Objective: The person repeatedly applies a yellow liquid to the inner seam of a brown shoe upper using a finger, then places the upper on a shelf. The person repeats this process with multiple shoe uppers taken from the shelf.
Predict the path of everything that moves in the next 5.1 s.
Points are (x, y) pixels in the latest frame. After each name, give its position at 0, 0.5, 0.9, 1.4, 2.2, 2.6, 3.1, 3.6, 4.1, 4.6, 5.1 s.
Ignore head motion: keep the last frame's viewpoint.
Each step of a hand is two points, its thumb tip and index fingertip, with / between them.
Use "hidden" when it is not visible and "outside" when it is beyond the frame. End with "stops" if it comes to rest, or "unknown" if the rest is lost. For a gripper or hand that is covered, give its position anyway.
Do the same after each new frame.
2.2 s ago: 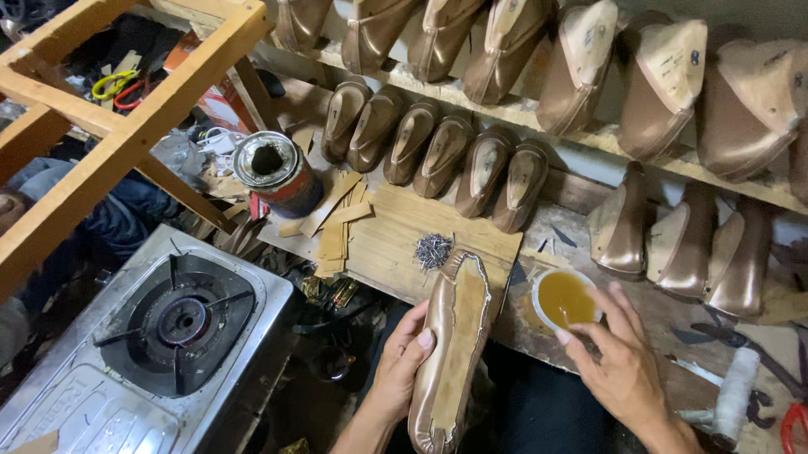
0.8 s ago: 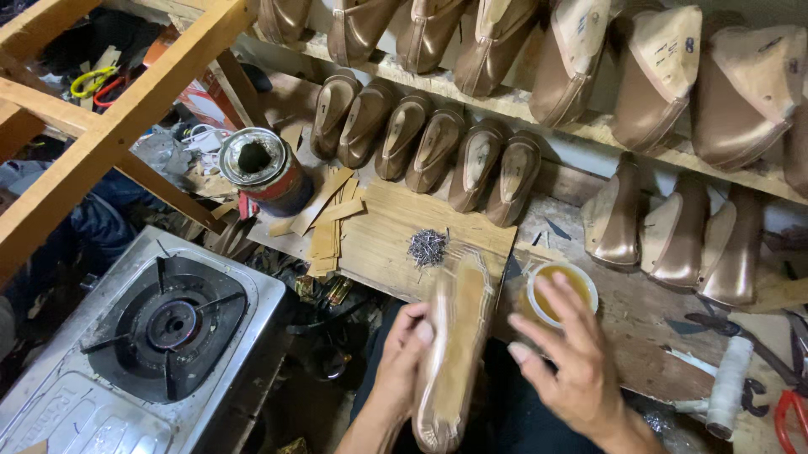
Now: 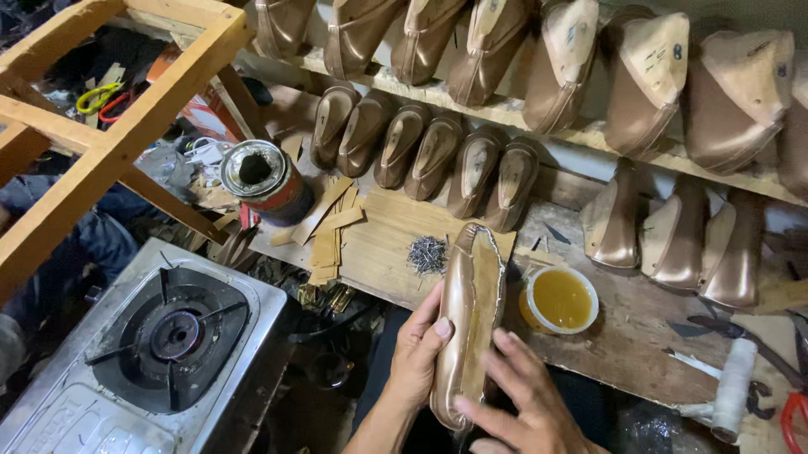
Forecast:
bronze shoe upper on a last: (468, 325) (476, 325) (467, 317) (481, 320) (466, 321) (471, 351) (476, 366) (455, 334) (439, 387) (458, 374) (469, 381)
left hand: (447, 321)/(449, 280) (456, 317)/(458, 281) (443, 300)/(456, 271) (458, 300)/(475, 273) (438, 307)/(452, 276) (448, 351)/(467, 305) (459, 375)/(470, 330) (400, 324)/(436, 299) (393, 348)/(453, 336) (431, 350)/(450, 322) (452, 365)/(465, 329)
right hand: (476, 426)/(466, 392) (478, 420)/(464, 398) (542, 354)/(541, 319) (483, 423)/(468, 393) (533, 378)/(527, 355) (523, 369)/(522, 329) (496, 364)/(490, 326) (502, 403)/(522, 330) (536, 350)/(551, 309) (550, 338)/(561, 338) (503, 353)/(496, 319)

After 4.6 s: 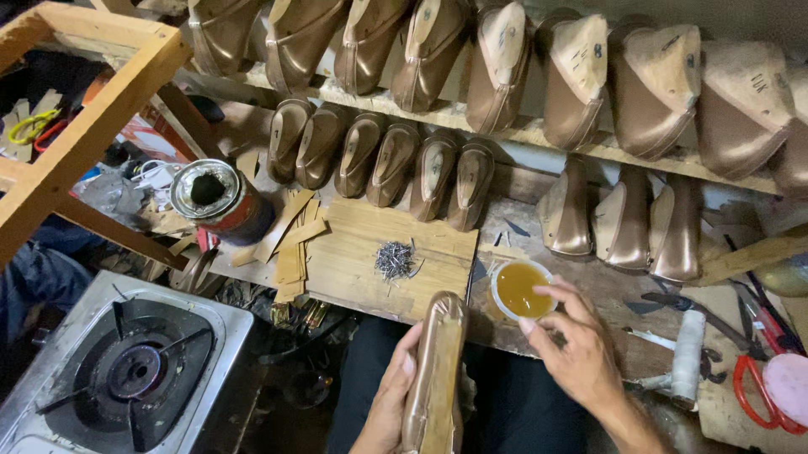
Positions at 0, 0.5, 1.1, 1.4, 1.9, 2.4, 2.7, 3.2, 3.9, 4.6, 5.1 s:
bronze shoe upper on a last: (437, 376) (448, 381) (450, 380) (449, 380) (436, 362) (455, 366) (460, 371) (441, 362) (470, 354) (477, 365) (472, 364)
left hand: (408, 355)/(425, 325) (430, 367)/(441, 330) (435, 368)/(444, 329) (432, 363)/(441, 327) (410, 345)/(422, 314) (431, 352)/(443, 314) (437, 350)/(449, 314) (411, 330)/(434, 305) (442, 336)/(454, 299) (446, 350)/(472, 308) (437, 340)/(466, 305)
right hand: (521, 329)/(533, 328) (477, 349)/(467, 316) (483, 348)/(472, 320) (496, 340)/(491, 316) (523, 330)/(531, 312) (468, 402)/(449, 366) (471, 373)/(463, 337) (527, 324)/(540, 292) (473, 394)/(458, 360) (499, 357)/(486, 328) (504, 368)/(496, 319)

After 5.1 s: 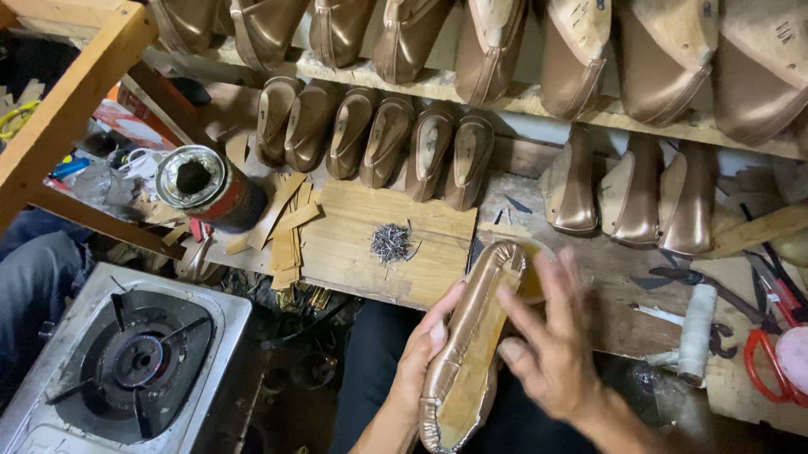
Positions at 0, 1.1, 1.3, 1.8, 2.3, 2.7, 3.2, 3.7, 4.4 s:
bronze shoe upper on a last: (471, 347) (461, 328) (450, 322) (458, 317) (468, 316) (472, 319) (464, 310) (453, 309) (449, 302)
left hand: (434, 324)/(465, 287) (425, 306)/(456, 275) (413, 303)/(440, 272) (423, 299)/(442, 271) (440, 302)/(456, 265) (444, 302)/(458, 268) (432, 291)/(453, 263) (418, 282)/(455, 262) (408, 279)/(453, 268)
right hand: (502, 350)/(495, 301) (472, 405)/(455, 372) (503, 335)/(501, 310) (533, 333)/(528, 328) (472, 386)/(450, 350) (471, 388)/(453, 356) (463, 407)/(438, 375) (449, 408)/(427, 382) (446, 409)/(426, 382)

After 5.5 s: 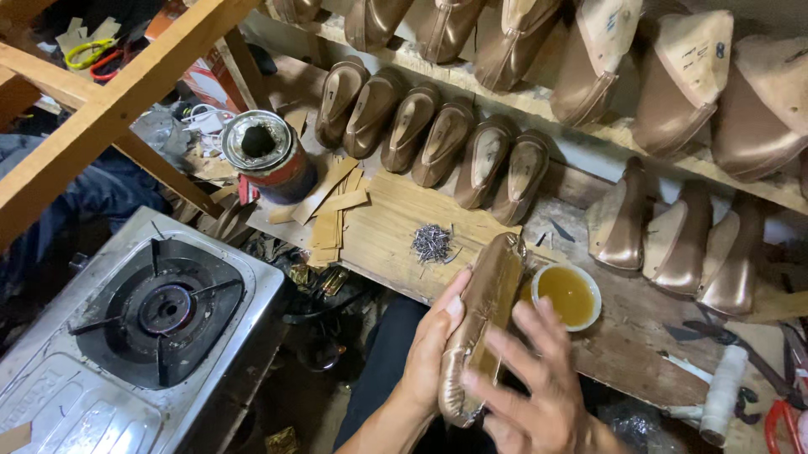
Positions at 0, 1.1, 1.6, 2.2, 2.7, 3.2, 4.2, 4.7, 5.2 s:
bronze shoe upper on a last: (482, 328) (464, 346) (475, 327) (449, 353) (463, 355) (444, 347) (471, 358) (477, 344) (487, 338)
left hand: (452, 303)/(472, 272) (432, 299)/(475, 293) (463, 350)/(453, 301) (420, 340)/(456, 311) (442, 346)/(477, 312) (414, 300)/(457, 310) (451, 304)/(491, 315) (449, 280)/(490, 289) (466, 275)/(492, 290)
right hand: (480, 421)/(459, 383) (499, 382)/(504, 308) (490, 388)/(532, 308) (553, 334)/(572, 319) (506, 355)/(487, 317) (522, 321)/(524, 297) (575, 333)/(540, 310) (506, 403)/(488, 369) outside/(476, 412)

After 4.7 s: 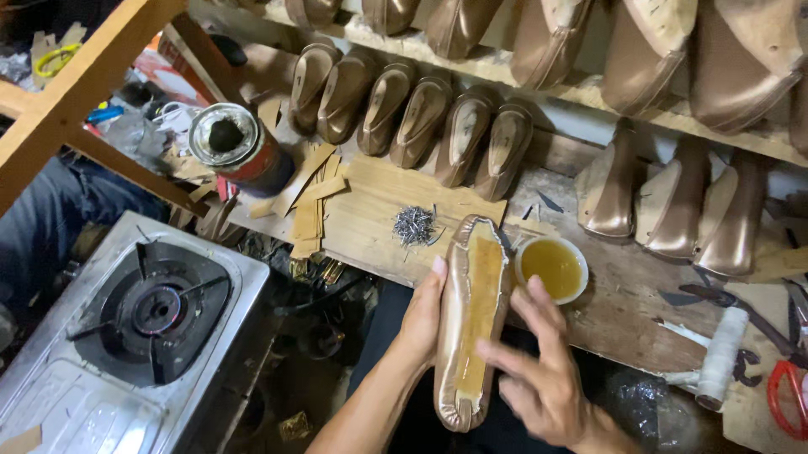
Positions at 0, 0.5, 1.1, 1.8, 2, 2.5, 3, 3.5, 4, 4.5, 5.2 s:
bronze shoe upper on a last: (471, 323) (480, 316) (465, 260) (547, 200) (550, 202) (542, 203) (528, 185) (528, 185) (565, 191) (565, 175) (565, 175)
bronze shoe upper on a last: (502, 153) (502, 153) (502, 153) (502, 153) (502, 153) (502, 153) (502, 153) (502, 153) (502, 153) (503, 159) (468, 326)
left hand: (436, 261)/(480, 267) (454, 255)/(483, 268) (450, 201)/(471, 210) (589, 138)/(566, 150) (586, 138)/(581, 132) (579, 134)/(586, 113) (614, 185)/(582, 190) (656, 191)/(634, 179) (596, 163)/(588, 162) (527, 139)/(502, 120) (412, 339)/(451, 303)
right hand: (493, 381)/(476, 348) (487, 434)/(464, 391) (579, 323)/(593, 294) (575, 299)/(626, 273) (576, 299)/(621, 277) (566, 308)/(606, 289) (563, 333)/(586, 315) (556, 333)/(580, 313) (562, 315)/(583, 297) (565, 298)/(591, 279) (489, 334)/(553, 263)

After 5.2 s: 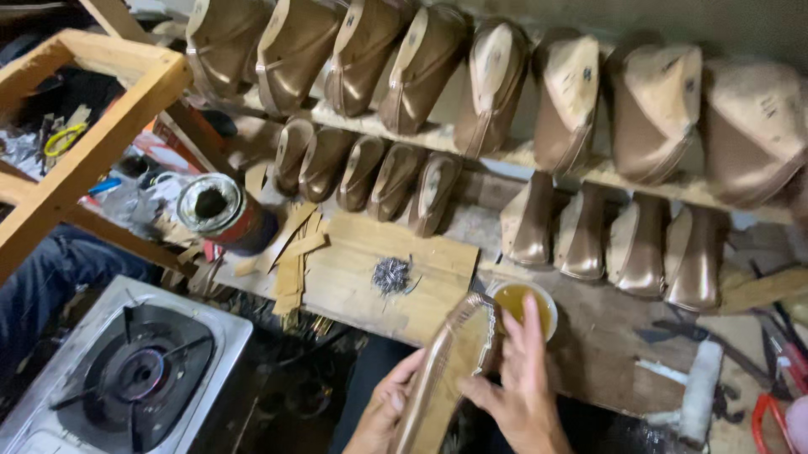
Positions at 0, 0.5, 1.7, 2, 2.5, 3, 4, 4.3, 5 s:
bronze shoe upper on a last: (444, 376) (418, 390) (441, 412) (440, 413) (417, 397) (409, 387) (453, 401) (449, 391) (431, 375)
left hand: (392, 392)/(435, 351) (368, 419)/(412, 361) (419, 412)/(439, 359) (417, 403)/(446, 357) (383, 359)/(418, 347) (371, 378)/(405, 338) (433, 377)/(452, 340) (430, 365)/(442, 333) (402, 353)/(421, 319)
right hand: (470, 382)/(529, 306) (504, 358)/(528, 297) (458, 411)/(443, 377) (456, 421)/(438, 400) (501, 357)/(498, 330) (528, 356)/(538, 356) outside/(433, 445) outside/(432, 453) (525, 346)/(538, 347)

